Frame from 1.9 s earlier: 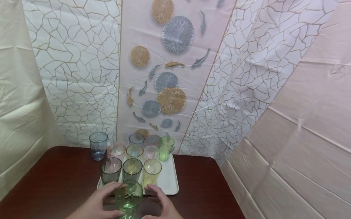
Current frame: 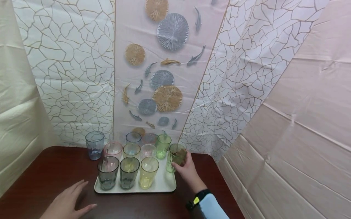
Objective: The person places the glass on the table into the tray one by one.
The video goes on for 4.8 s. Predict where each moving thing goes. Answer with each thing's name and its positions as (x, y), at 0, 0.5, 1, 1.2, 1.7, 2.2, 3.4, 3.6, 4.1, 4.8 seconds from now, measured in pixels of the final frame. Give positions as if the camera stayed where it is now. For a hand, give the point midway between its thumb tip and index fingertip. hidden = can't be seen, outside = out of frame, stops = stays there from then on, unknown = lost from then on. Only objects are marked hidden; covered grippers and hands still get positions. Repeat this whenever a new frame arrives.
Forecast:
green translucent glass: (175, 158) (167, 151) (164, 156) stops
blue translucent glass: (95, 145) (95, 145) (95, 145) (95, 145) (95, 145) (95, 145) (95, 145) (95, 145) (95, 145) (82, 155)
left hand: (97, 191) (96, 191) (97, 192) (96, 192) (96, 192) (95, 191) (84, 161) (86, 150) (95, 141) (83, 150)
right hand: (179, 154) (172, 148) (169, 152) (168, 153) (168, 153) (175, 159) (168, 190) (169, 190) (170, 192) (172, 192)

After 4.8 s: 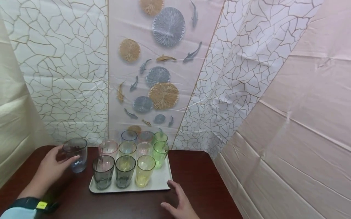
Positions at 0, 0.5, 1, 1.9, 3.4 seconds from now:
blue translucent glass: (76, 155) (74, 177) (106, 189) (139, 199) (167, 165)
left hand: (77, 150) (75, 171) (108, 183) (139, 193) (97, 191)
right hand: (169, 190) (167, 190) (159, 191) (144, 194) (172, 162)

